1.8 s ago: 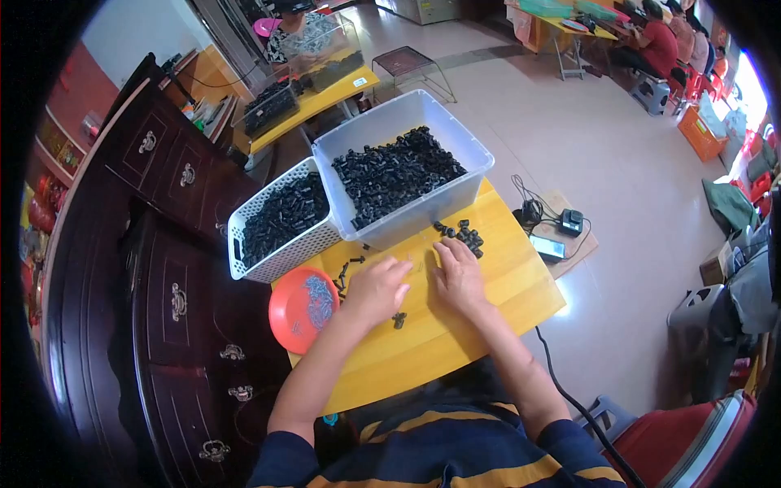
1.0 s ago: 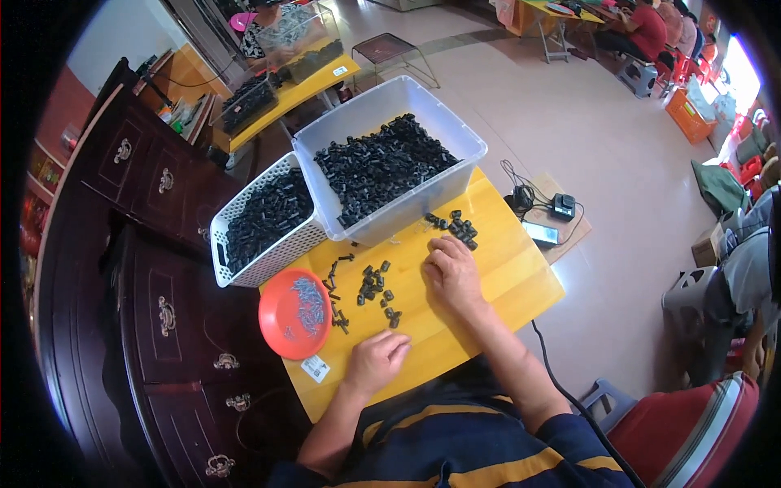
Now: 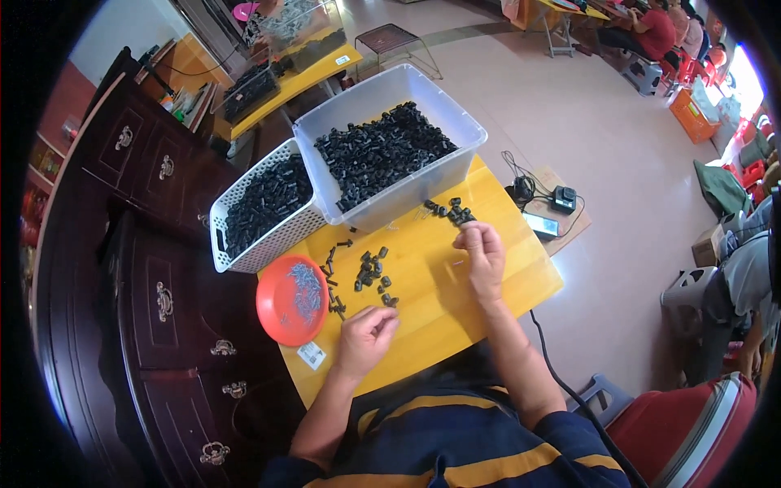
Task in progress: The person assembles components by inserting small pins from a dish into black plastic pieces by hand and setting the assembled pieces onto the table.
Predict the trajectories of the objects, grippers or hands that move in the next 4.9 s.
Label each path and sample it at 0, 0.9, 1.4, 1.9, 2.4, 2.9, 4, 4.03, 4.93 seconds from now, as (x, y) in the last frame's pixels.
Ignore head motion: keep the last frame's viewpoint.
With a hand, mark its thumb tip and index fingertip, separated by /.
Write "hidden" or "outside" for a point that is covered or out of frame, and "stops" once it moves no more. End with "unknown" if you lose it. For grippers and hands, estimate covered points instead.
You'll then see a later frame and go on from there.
black plastic barrel piece: (386, 282) (386, 282) (386, 282) (386, 282) (404, 290) (423, 299) (418, 317) stops
small metal pin: hidden hidden hidden (384, 336) (390, 326) (396, 314) hidden hidden hidden
left hand: (395, 321)/(394, 314) (413, 338)/(414, 333) (401, 328)/(400, 315) (383, 341)/(382, 337) (373, 345)/(373, 341) (392, 319)/(391, 313) (372, 296)/(372, 283) (373, 295)/(374, 282) (394, 323)/(396, 313)
right hand: (467, 231)/(460, 230) (452, 236)/(451, 229) (407, 320)/(406, 300) (402, 289)/(399, 282) (397, 284)/(388, 277) (429, 302)/(423, 297) (426, 314)/(417, 314) stops

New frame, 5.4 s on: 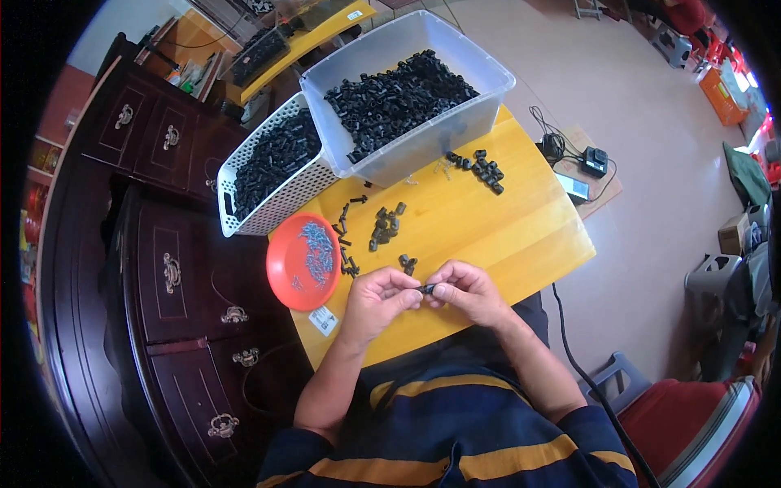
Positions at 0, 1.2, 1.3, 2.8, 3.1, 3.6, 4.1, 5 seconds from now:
black plastic barrel piece: (430, 289) (426, 293) (426, 294) (422, 289) (406, 293) (292, 233) hidden hidden
black plastic barrel piece: hidden hidden hidden hidden hidden (412, 262) (415, 259) (438, 245)
left hand: (416, 294)/(416, 285) (411, 299)/(412, 292) (410, 299)/(411, 292) (424, 293)/(419, 271) (415, 300)/(404, 279) (295, 245)/(292, 220) (341, 242)/(343, 229) (424, 198)/(422, 195)
right hand: (437, 287)/(434, 286) (433, 294)/(428, 292) (432, 294)/(428, 292) (439, 281)/(425, 282) (470, 262)/(453, 267) (436, 275)/(434, 263) (423, 262)/(418, 253) (438, 251)/(436, 239)

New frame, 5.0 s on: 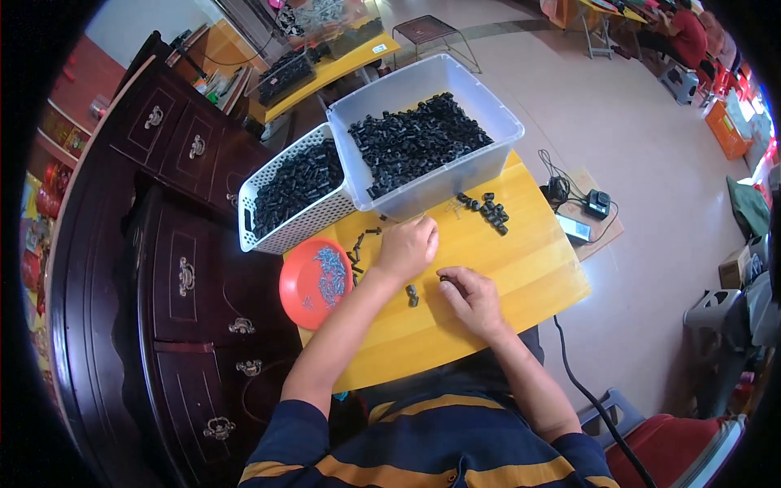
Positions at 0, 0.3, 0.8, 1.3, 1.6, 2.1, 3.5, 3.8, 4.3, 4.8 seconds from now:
black plastic barrel piece: (444, 278) (445, 275) (440, 289) (431, 308) (425, 316) (427, 322) (433, 312) (433, 314) (427, 319) (419, 322)
small metal pin: hidden hidden (412, 299) (423, 309) (421, 316) hidden hidden hidden hidden hidden
left hand: (434, 234)/(432, 231) (410, 264)/(409, 265) (404, 299)/(410, 290) (417, 312)/(420, 306) (416, 319)/(417, 313) (421, 320)/(419, 316) (408, 313)/(410, 303) (417, 318)/(419, 308) (419, 323)/(421, 316) (412, 324)/(413, 319)
right hand: (444, 284)/(443, 273) (446, 283)/(444, 273) (445, 292)/(442, 282) (434, 312)/(432, 305) (430, 318)/(428, 311) (429, 326)/(423, 320) (438, 316)/(434, 310) (438, 318)/(435, 311) (432, 322)/(430, 319) (422, 324)/(426, 323)

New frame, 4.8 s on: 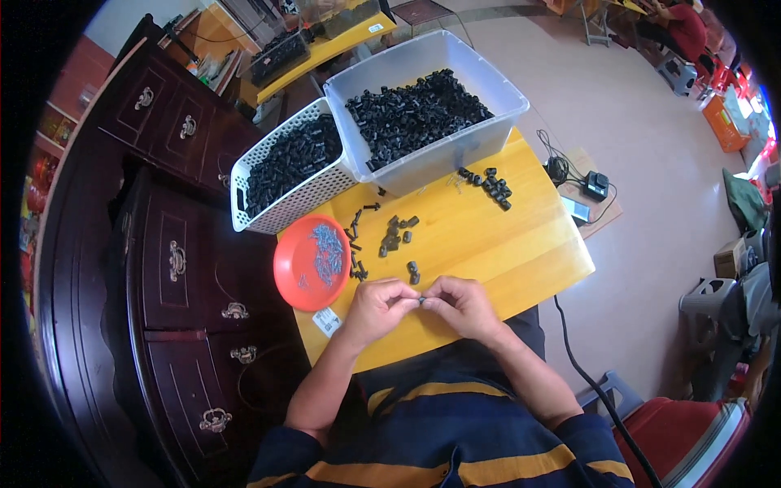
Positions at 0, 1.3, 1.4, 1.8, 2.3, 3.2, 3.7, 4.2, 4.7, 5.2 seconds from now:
black plastic barrel piece: (421, 300) (402, 284) (383, 275) (212, 217) (219, 167) hidden hidden hidden hidden hidden
black plastic barrel piece: (408, 237) (408, 237) (408, 237) (409, 237) (411, 236) (463, 267) (461, 266) (467, 263) (446, 300) (428, 323)
small metal pin: hidden hidden hidden hidden hidden hidden hidden (442, 264) (433, 292) (422, 323)
left hand: (414, 302)/(415, 297) (407, 291)/(404, 269) (390, 282)/(383, 260) (225, 216)/(204, 194) (231, 166)/(218, 148) (420, 205)/(417, 196) (428, 197)/(424, 195) (436, 267)/(432, 260) (438, 305)/(434, 300) (420, 327)/(420, 316)
right hand: (425, 302)/(428, 301) (451, 266)/(435, 268) (458, 260)/(446, 260) (423, 245)/(414, 234) (415, 244)/(416, 239) (462, 273)/(464, 267) (458, 275)/(460, 268) (466, 274)/(466, 264) (452, 303)/(449, 295) (434, 319)/(424, 319)

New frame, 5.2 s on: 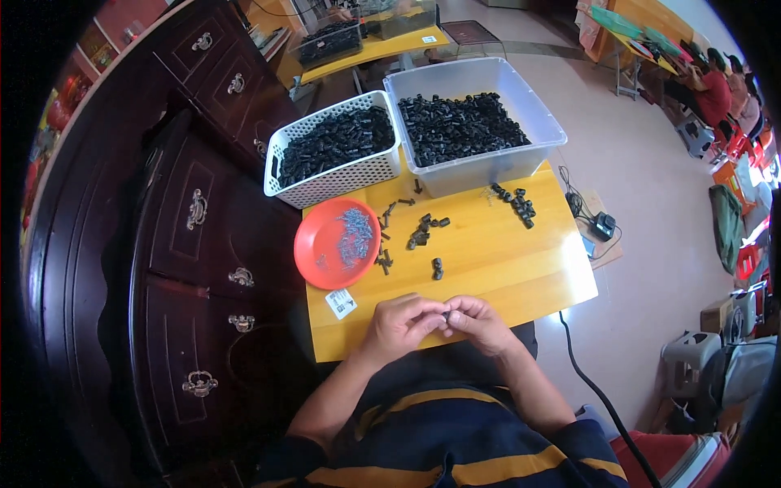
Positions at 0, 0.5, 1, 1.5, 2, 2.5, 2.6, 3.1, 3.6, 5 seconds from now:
black plastic barrel piece: (447, 316) (452, 297) (453, 293) (446, 296) (446, 303) (446, 305) (447, 304) (443, 307) (447, 287) (330, 161)
black plastic plunger insert: hidden hidden hidden (425, 290) (437, 306) (436, 308) (435, 306) hidden hidden hidden
left hand: (439, 319)/(441, 308) (429, 246)/(427, 236) (427, 245)/(427, 241) (420, 291)/(425, 287) (432, 310)/(433, 303) (430, 310)/(431, 303) (430, 309)/(431, 302) (433, 311)/(432, 308) (437, 300)/(437, 272) (335, 171)/(333, 157)
right hand: (451, 314)/(440, 314) (459, 298)/(447, 295) (456, 296)/(444, 293) (449, 299)/(441, 295) (450, 308)/(444, 304) (449, 311)/(444, 309) (448, 310)/(443, 306) (444, 312)/(443, 311) (446, 297)/(440, 292) (458, 280)/(458, 274)

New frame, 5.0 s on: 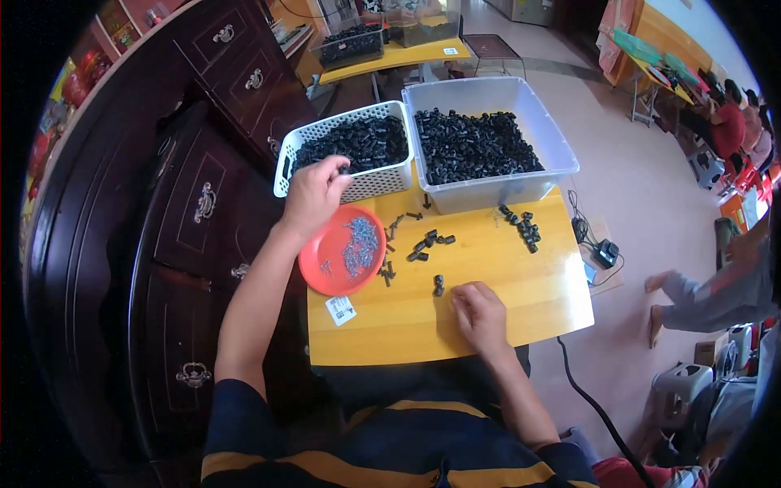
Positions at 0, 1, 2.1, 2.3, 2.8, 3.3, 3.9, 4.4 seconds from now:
black plastic barrel piece: (438, 292) hidden hidden hidden hidden hidden (458, 297) (456, 302)
left hand: (348, 179)/(347, 165) (456, 240)/(460, 226) (471, 240)/(472, 237) (426, 257)/(424, 257) (407, 294)/(406, 292) (419, 302)/(419, 299) (430, 300)/(434, 294) (446, 302)/(445, 298)
right hand: (459, 299)/(460, 293) (445, 296)/(443, 285) (431, 304)/(436, 296) (425, 298)/(432, 291) (422, 297)/(430, 292) (454, 310)/(449, 295) (460, 302)/(456, 296) (456, 306)/(454, 300)

